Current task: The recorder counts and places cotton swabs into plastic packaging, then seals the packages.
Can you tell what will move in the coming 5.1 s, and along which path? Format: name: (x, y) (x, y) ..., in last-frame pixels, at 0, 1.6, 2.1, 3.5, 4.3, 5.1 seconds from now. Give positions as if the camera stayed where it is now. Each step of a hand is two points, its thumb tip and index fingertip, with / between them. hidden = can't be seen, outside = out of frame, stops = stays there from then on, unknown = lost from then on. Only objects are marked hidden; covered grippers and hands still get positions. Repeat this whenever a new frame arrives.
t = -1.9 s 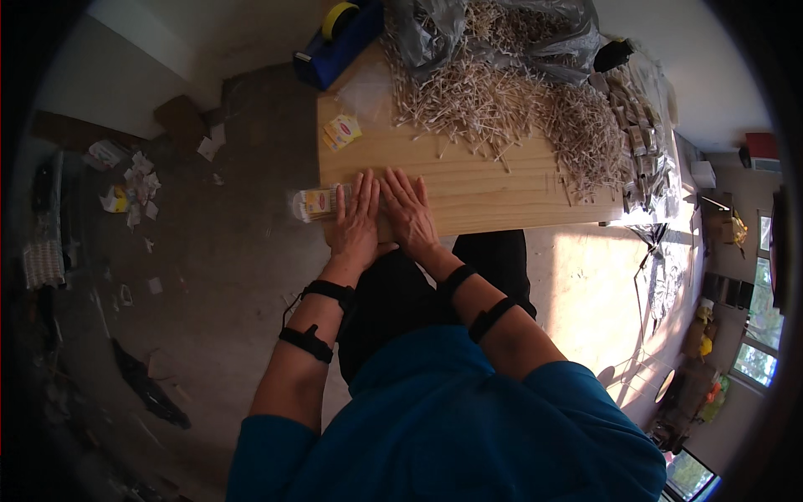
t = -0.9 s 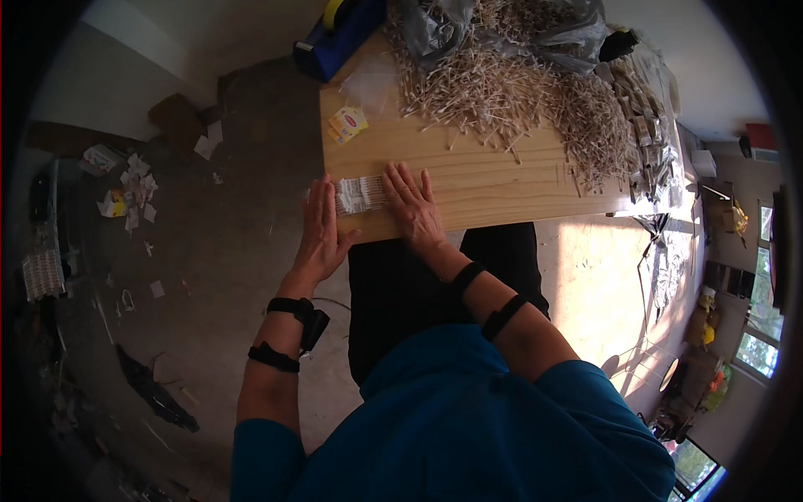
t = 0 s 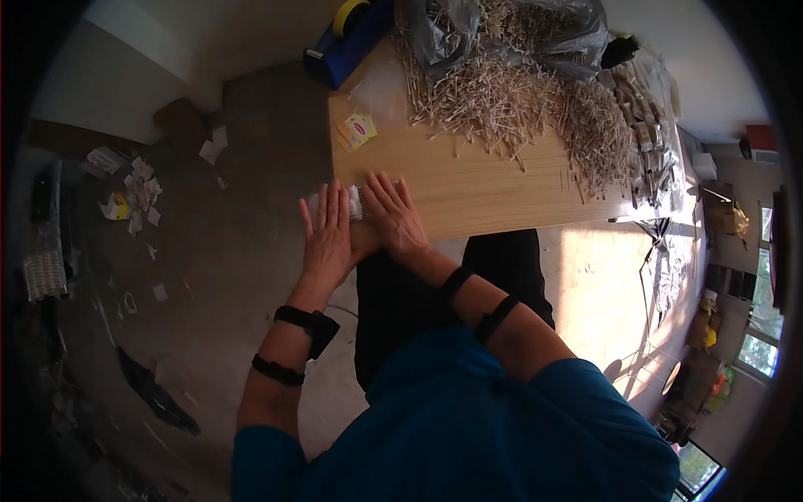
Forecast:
left hand: (365, 246)/(343, 187) (284, 204)/(314, 211) (297, 210)/(318, 198) (321, 202)/(330, 197) (313, 199)/(325, 192) (304, 201)/(323, 190)
right hand: (373, 215)/(366, 182) (378, 189)/(374, 167) (362, 182)/(356, 164) (349, 187)/(340, 168) (357, 213)/(346, 201) (355, 217)/(352, 195)

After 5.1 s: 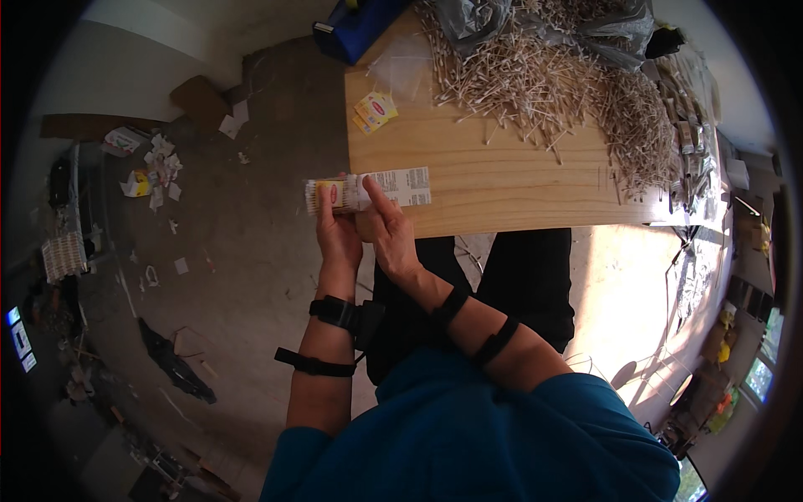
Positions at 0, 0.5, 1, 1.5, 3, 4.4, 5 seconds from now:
left hand: (320, 188)/(342, 176) (331, 186)/(348, 175) (333, 184)/(347, 177) (333, 182)/(346, 172) (331, 184)/(350, 170) (311, 189)/(313, 173) (308, 193)/(318, 179)
right hand: (373, 208)/(372, 183) (371, 207)/(372, 175) (369, 199)/(363, 173) (381, 188)/(366, 186) (369, 204)/(368, 178) (366, 199)/(371, 161) (383, 203)/(375, 188)

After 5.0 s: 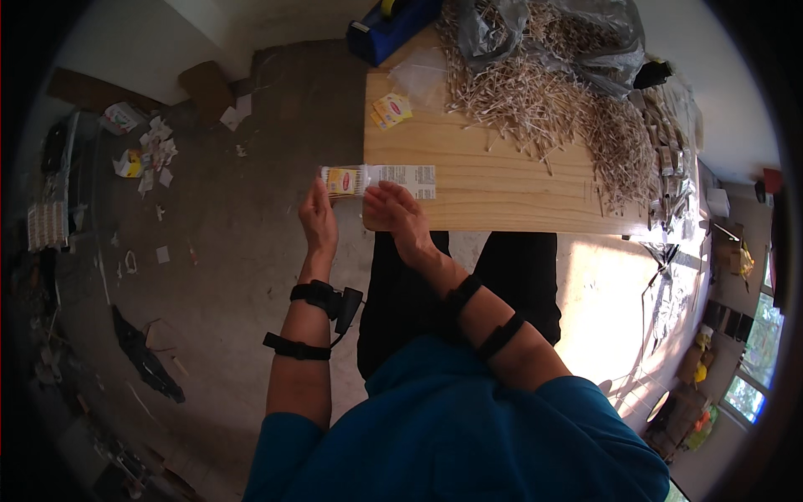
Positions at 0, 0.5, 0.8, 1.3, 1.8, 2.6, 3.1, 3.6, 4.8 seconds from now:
clear plastic packet of cotton swabs with yellow label: (344, 181) (345, 182) (342, 183) (345, 181) (345, 183) (340, 184) (339, 181) (303, 173) (517, 203)
left hand: (315, 181)/(323, 171) (320, 171)/(337, 164) (333, 167)/(343, 161) (337, 167)/(346, 159) (336, 169)/(347, 161) (334, 169)/(348, 160) (319, 169)/(333, 160) (270, 173)/(281, 153) (517, 206)/(520, 197)
right hand: (387, 196)/(379, 184) (384, 188)/(380, 168) (376, 189)/(372, 168) (375, 177)/(382, 166) (386, 186)/(381, 170) (386, 171)/(376, 167) (479, 219)/(455, 217) (435, 225)/(426, 217) (532, 216)/(528, 205)

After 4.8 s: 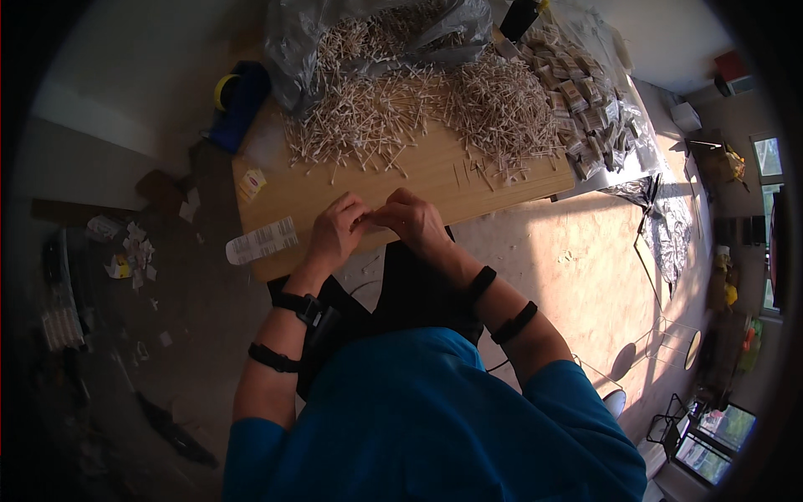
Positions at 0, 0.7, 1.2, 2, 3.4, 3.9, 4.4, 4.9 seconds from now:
clear plastic packet of cotton swabs with yellow label: (366, 220) (378, 222) (375, 226) (377, 193) (369, 209) (374, 219) (366, 232) (370, 230)
left hand: (370, 222)/(369, 213) (377, 226)/(378, 219) (377, 227)/(378, 221) (355, 202)/(338, 165) (335, 234)/(301, 188) (360, 228)/(364, 215) (360, 233)/(359, 227) (359, 232)/(357, 226)
right hand: (386, 226)/(375, 218) (396, 225)/(390, 223) (399, 227)/(393, 224) (401, 198)/(400, 196) (416, 209)/(412, 190) (387, 224)/(392, 206) (376, 234)/(378, 225) (372, 229)/(375, 222)

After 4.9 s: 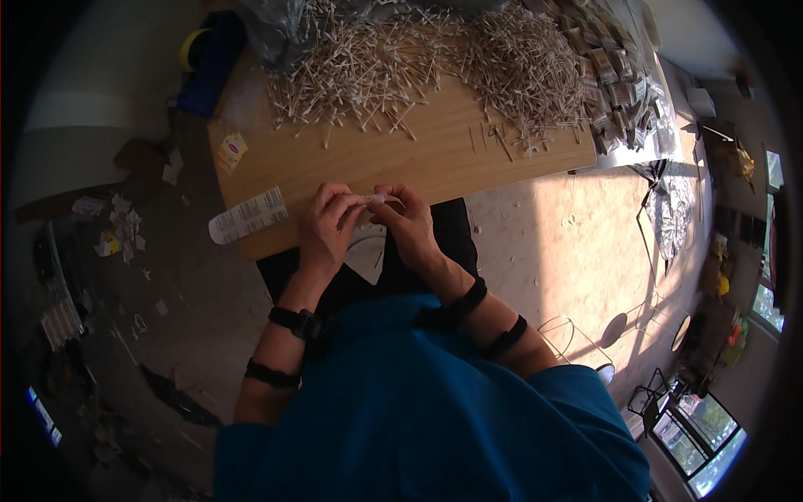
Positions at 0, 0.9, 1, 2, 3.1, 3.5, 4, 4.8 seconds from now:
clear plastic packet of cotton swabs with yellow label: (371, 202) (368, 202) (369, 202) (370, 200) (355, 212) (363, 206) (365, 199) (389, 178)
left hand: (360, 206)/(358, 201) (364, 218)/(365, 212) (364, 217)/(364, 211) (361, 203)/(363, 197) (350, 214)/(351, 210) (358, 205)/(357, 201) (357, 206)/(355, 199) (389, 295)/(252, 142)
right hand: (374, 201)/(377, 191) (389, 221)/(385, 200) (390, 220)/(384, 202) (390, 198)/(383, 192) (373, 215)/(370, 213) (380, 204)/(375, 203) (385, 207)/(376, 200) (437, 192)/(400, 185)

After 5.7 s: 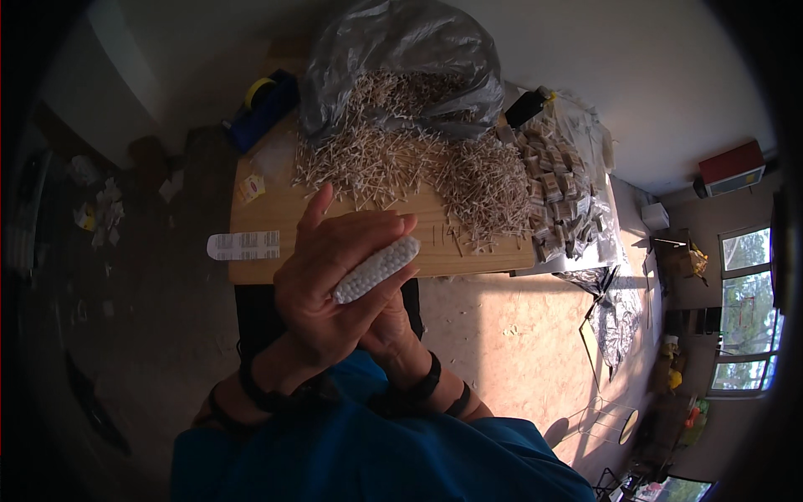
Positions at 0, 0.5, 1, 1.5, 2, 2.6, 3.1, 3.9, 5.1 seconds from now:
clear plastic packet of cotton swabs with yellow label: (375, 270) (357, 227) (344, 244) (347, 246) (345, 248) (351, 256) (362, 247) (380, 258) (406, 286)
left hand: (406, 267)/(400, 227) (336, 235)/(332, 204) (345, 244)/(346, 239) (342, 246)/(342, 239) (336, 251)/(340, 244) (347, 255)/(346, 250) (357, 242)/(355, 233) (371, 260)/(373, 244) (391, 274)/(388, 267)
right hand: (386, 266)/(348, 238) (383, 232)/(386, 227) (358, 248)/(353, 242) (358, 247)/(354, 246) (357, 248)/(353, 246) (359, 255)/(361, 251) (381, 248)/(383, 240) (400, 273)/(409, 263) (432, 284)/(438, 275)

